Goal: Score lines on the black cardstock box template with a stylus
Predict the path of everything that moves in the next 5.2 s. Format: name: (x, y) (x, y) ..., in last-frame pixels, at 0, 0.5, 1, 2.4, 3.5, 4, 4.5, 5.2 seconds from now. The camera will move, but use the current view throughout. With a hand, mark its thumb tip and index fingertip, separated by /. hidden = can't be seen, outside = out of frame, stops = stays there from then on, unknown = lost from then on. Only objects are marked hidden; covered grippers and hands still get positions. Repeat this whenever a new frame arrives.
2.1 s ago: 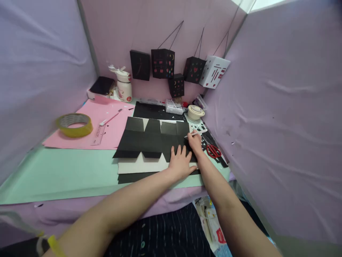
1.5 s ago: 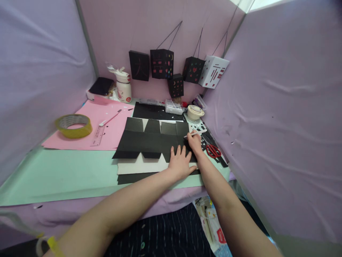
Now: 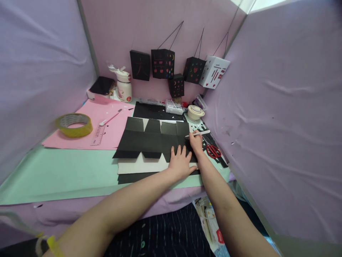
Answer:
white stylus pen: (198, 133) (200, 137) (202, 137) (204, 140) (205, 151) (204, 152) stops
short black cardstock strip: hidden hidden (201, 132) (197, 135) (186, 154) stops
right hand: (191, 133)/(192, 136) (198, 130)/(198, 131) (201, 133)/(204, 131) (200, 137)/(200, 135) (194, 148)/(196, 152) (193, 150)/(194, 153) stops

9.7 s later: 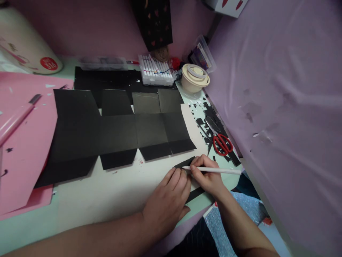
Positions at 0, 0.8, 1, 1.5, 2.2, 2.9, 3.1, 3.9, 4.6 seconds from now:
white stylus pen: (212, 169) (215, 167) (222, 165) (224, 161) (221, 159) (216, 160) stops
right hand: (192, 167)/(197, 171) (196, 162)/(200, 168) (203, 158)/(206, 164) (207, 153)/(207, 151) (199, 159)/(201, 164) stops

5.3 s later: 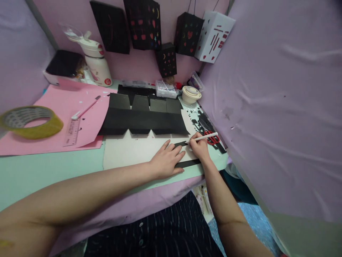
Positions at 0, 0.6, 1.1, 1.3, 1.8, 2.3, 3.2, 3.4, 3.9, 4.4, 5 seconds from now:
white stylus pen: (203, 138) (203, 138) (202, 138) (201, 138) (201, 139) (215, 139) (202, 162) (202, 161) (202, 161) stops
short black cardstock strip: (181, 144) (181, 144) (181, 144) (181, 144) (181, 144) (181, 144) (184, 153) stops
left hand: (184, 171)/(185, 153) (184, 171)/(185, 153) (184, 171)/(185, 153) (184, 171)/(185, 153) (184, 171)/(185, 153) (184, 170)/(185, 153) (181, 156)/(180, 151) stops
right hand: (192, 140)/(193, 143) (191, 140)/(193, 143) (190, 141)/(191, 144) (190, 141)/(191, 144) (191, 140)/(192, 143) (204, 132)/(203, 134) (193, 155)/(193, 150) (194, 155)/(193, 151) stops

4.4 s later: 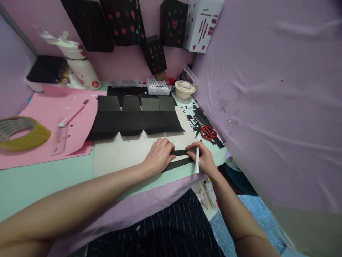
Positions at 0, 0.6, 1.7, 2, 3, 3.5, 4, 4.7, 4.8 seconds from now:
white stylus pen: (197, 157) (197, 156) (193, 110) (178, 112) (176, 114) (177, 114) (191, 101) (184, 114) (184, 115)
short black cardstock strip: (180, 153) (180, 152) (176, 112) (167, 113) stops
left hand: (174, 155)/(173, 151) (174, 155)/(174, 151) (169, 151)/(169, 136) (170, 150)/(171, 133) (169, 151)/(171, 133) (169, 150)/(171, 133) stops
right hand: (189, 152)/(189, 148) (188, 151)/(191, 148) (183, 110)/(187, 108) (173, 110)/(174, 108) (171, 110)/(173, 108) (173, 110)/(175, 109) (180, 101)/(178, 103) (173, 115)/(176, 118) (173, 115)/(176, 118)

